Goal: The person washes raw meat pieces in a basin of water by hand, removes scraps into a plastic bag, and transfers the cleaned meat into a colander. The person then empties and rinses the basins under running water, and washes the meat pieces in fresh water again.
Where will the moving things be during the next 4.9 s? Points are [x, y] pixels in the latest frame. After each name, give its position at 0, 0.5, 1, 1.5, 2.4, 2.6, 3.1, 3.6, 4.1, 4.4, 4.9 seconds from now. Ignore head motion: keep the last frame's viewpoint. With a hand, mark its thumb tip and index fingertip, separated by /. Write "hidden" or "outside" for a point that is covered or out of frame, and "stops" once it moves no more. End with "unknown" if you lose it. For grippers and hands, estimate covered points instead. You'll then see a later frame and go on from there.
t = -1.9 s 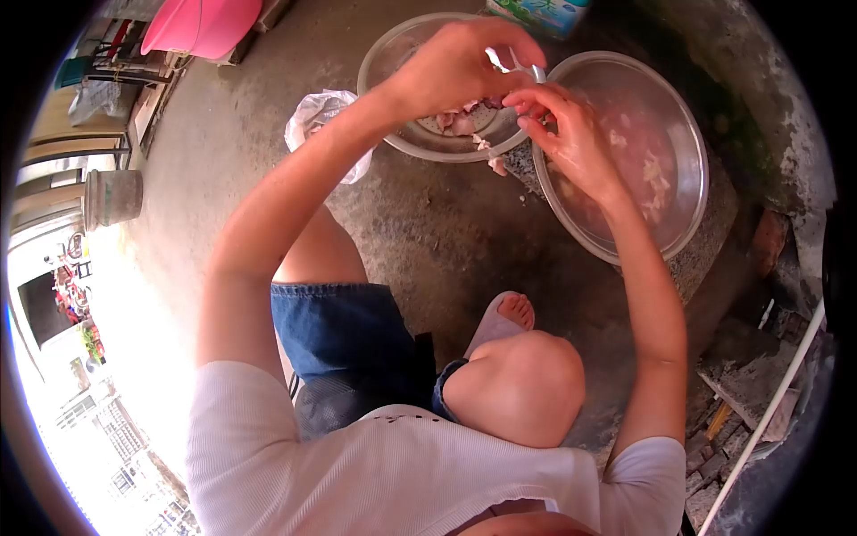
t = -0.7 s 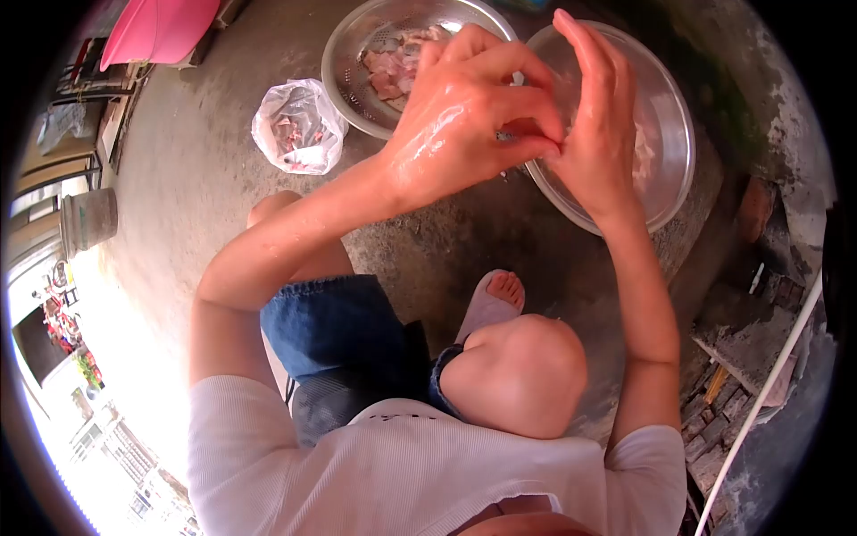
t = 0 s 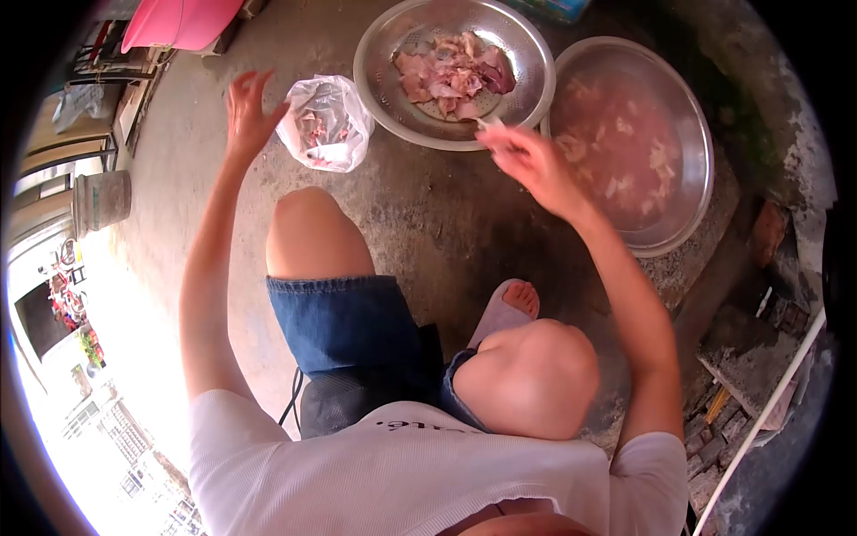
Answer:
handful of raw meat pieces: hidden hidden [636, 148] [690, 167] [531, 17] [493, 66] stops
handful of raw meat pieces: hidden hidden hidden hidden hidden hidden [591, 156] [617, 147] [661, 167] [668, 162] [669, 165]
left hand: [279, 96]/[272, 75] [607, 127]/[596, 110] [624, 132]/[634, 134] [688, 137]/[689, 144] outside [475, 37]/[458, 25] [603, 133]/[603, 108] [622, 137]/[632, 149] [680, 158]/[681, 153] [688, 159]/[690, 155] [687, 159]/[689, 160]
right hand: [493, 156]/[483, 133] [661, 146]/[661, 144] [646, 153]/[646, 146] [703, 165]/[700, 156] [528, 16]/[527, 7] [561, 94]/[567, 72] [615, 159]/[624, 134] [650, 158]/[642, 148] [693, 174]/[703, 172] [706, 175]/[707, 169] [706, 176]/[704, 170]

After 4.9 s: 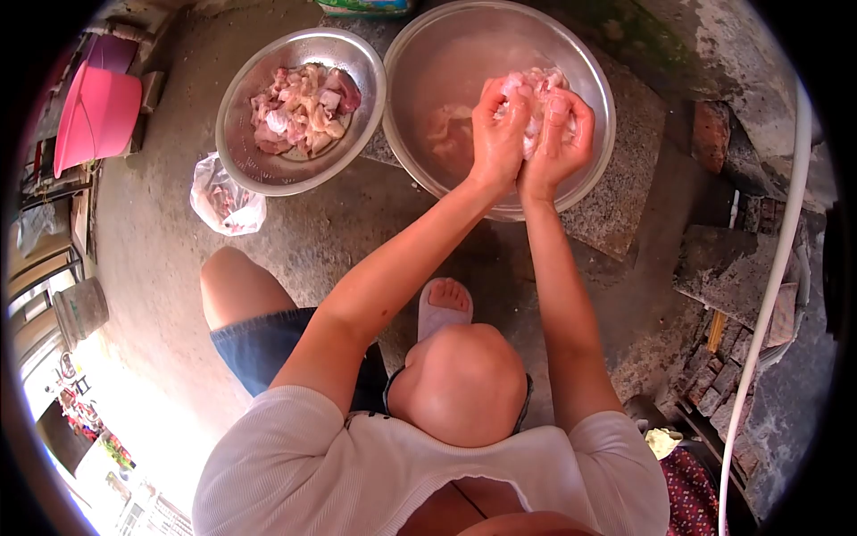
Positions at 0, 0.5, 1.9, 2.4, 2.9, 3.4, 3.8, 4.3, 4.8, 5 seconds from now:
handful of raw meat pieces: [534, 107] [364, 51] [297, 104] [297, 104] [297, 104] [297, 104] [297, 104] [297, 104] hidden hidden
handful of raw meat pieces: hidden hidden hidden [510, 140] [504, 144] [491, 155] [515, 151] [466, 132] [298, 96] [298, 96]
left hand: [526, 93]/[534, 92] [328, 38]/[344, 29] [468, 170]/[479, 163] [481, 108]/[503, 129] [489, 104]/[527, 119] [479, 114]/[506, 131] [508, 129]/[518, 132] [457, 103]/[477, 107] [396, 40]/[395, 31] [494, 84]/[493, 77]
right hand: [555, 99]/[555, 94] [359, 45]/[379, 21] [498, 181]/[485, 155] [515, 147]/[518, 108] [545, 124]/[521, 118] [501, 130]/[494, 119] [501, 143]/[498, 135] [446, 134]/[440, 126] [504, 77]/[516, 68] [477, 119]/[485, 100]

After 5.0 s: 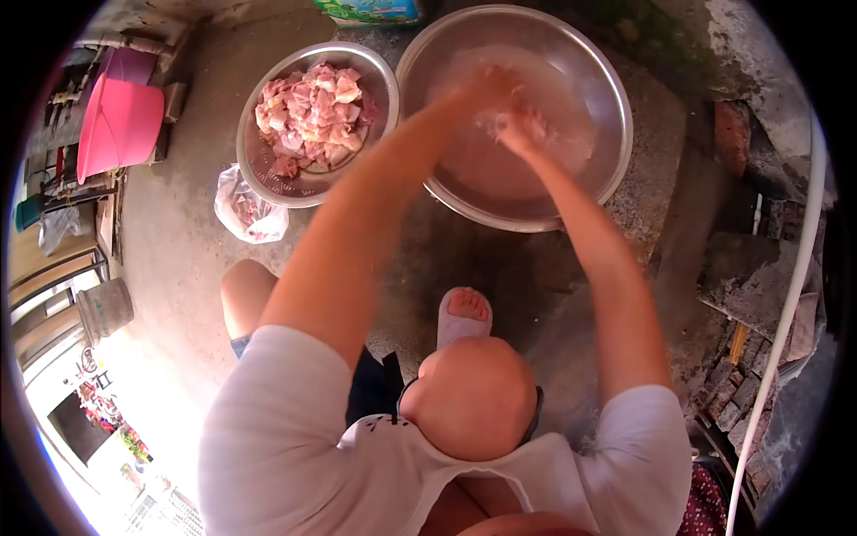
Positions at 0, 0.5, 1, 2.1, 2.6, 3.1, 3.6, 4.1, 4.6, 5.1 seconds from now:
small pale pink meat chunk: hidden [538, 188] [501, 162] hidden hidden hidden hidden hidden hidden hidden
left hand: [508, 92]/[507, 85] [487, 177]/[497, 176] [506, 140]/[511, 156] [514, 114]/[510, 94] [466, 178]/[468, 175] [478, 174]/[479, 175] [495, 139]/[509, 137] [464, 118]/[504, 134] [352, 103]/[363, 105] [226, 173]/[234, 167]
right hand: [494, 128]/[501, 108] [539, 197]/[529, 188] [569, 128]/[560, 126] [539, 162]/[540, 161] [528, 155]/[526, 148] [531, 195]/[529, 194] [498, 151]/[490, 142] [517, 145]/[520, 137] [479, 156]/[477, 147] [457, 128]/[448, 114]

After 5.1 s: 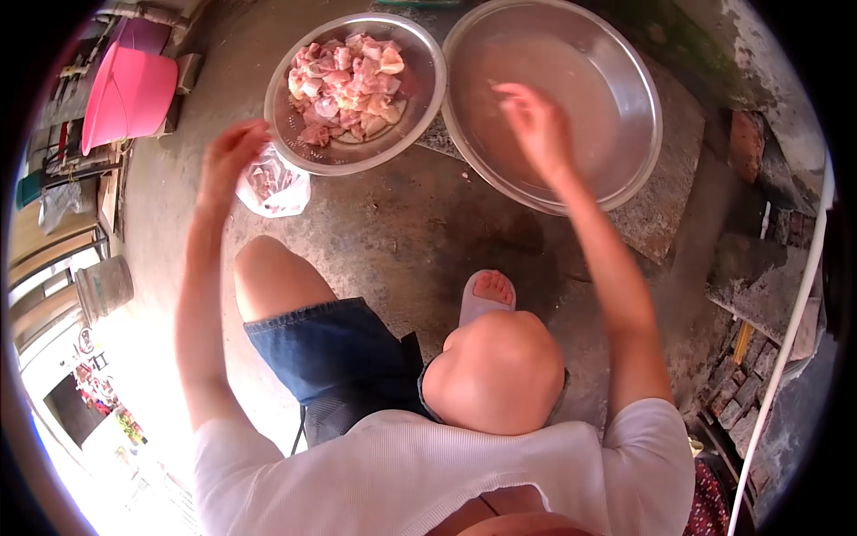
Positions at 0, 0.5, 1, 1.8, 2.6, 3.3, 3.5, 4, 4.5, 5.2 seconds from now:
left hand: [261, 131]/[269, 126] [334, 106]/[340, 80] [508, 123]/[517, 113] [233, 160]/[242, 164] [524, 113]/[523, 97] [260, 177]/[255, 165] [249, 169]/[244, 171] [478, 74]/[504, 52] [521, 160]/[519, 162] [556, 129]/[584, 150]
right hand: [509, 107]/[503, 93] [497, 72]/[481, 74] [565, 98]/[518, 104] [485, 44]/[469, 44] [601, 100]/[524, 76] [614, 114]/[560, 93] [614, 111]/[580, 99] [541, 86]/[546, 74] [553, 176]/[547, 172] [613, 131]/[603, 125]

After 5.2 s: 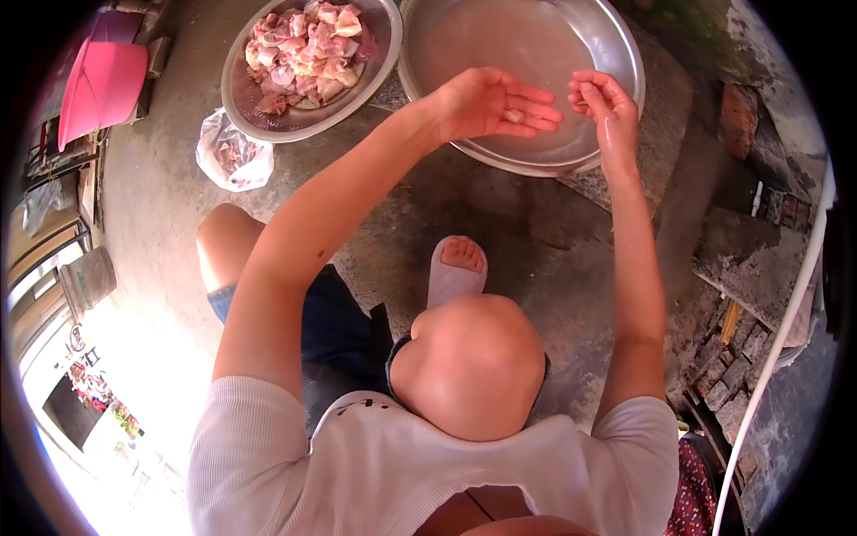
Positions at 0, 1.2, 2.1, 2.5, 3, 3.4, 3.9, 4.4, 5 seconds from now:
left hand: [517, 79]/[551, 103] [405, 14]/[423, 1] [507, 131]/[505, 135] [490, 101]/[503, 118] [186, 134]/[181, 134] outside [503, 77]/[507, 63] [506, 94]/[518, 88] [479, 129]/[480, 130]
right hand: [584, 83]/[574, 76] [554, 54]/[567, 50] [527, 142]/[523, 139] [482, 142]/[468, 135] [583, 86]/[579, 79] [508, 38]/[516, 27] [551, 83]/[543, 69] [547, 95]/[548, 84] [507, 56]/[498, 48]

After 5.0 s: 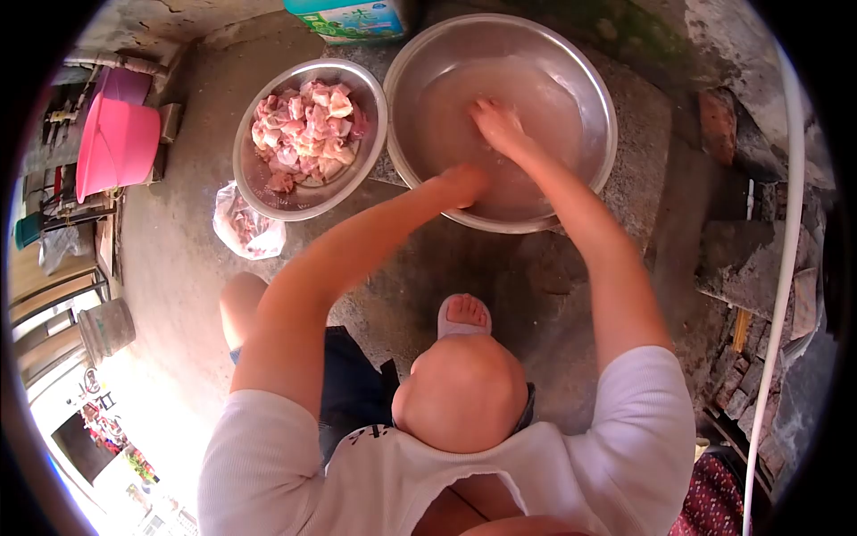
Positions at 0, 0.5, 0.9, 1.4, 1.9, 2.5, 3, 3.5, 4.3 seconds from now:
left hand: [467, 193]/[469, 194] [480, 177]/[483, 184] [481, 154]/[480, 168] [482, 159]/[489, 175] [472, 144]/[488, 163] [427, 109]/[438, 120] [503, 186]/[505, 193] [473, 183]/[475, 188] [470, 147]/[474, 152]
right hand: [486, 118]/[478, 111] [522, 194]/[520, 192] [541, 141]/[544, 141] [501, 211]/[499, 209] [546, 139]/[533, 137] [456, 174]/[459, 172] [509, 187]/[499, 187] [521, 125]/[517, 120] [490, 196]/[493, 199]

